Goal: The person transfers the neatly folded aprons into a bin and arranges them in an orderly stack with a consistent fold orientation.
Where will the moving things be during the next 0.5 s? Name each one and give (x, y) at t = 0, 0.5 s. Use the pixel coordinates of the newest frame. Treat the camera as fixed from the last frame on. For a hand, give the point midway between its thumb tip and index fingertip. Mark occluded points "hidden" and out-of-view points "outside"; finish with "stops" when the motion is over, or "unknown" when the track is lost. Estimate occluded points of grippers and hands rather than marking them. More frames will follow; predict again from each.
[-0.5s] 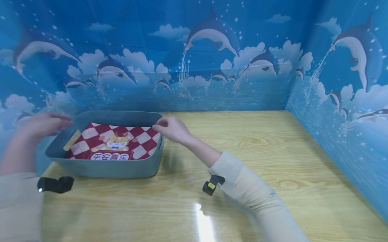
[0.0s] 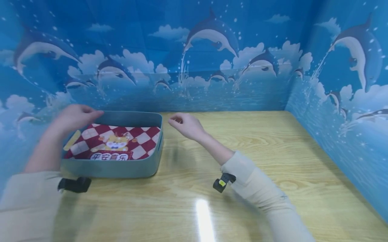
left hand: (97, 113) (137, 107)
right hand: (168, 120) (184, 118)

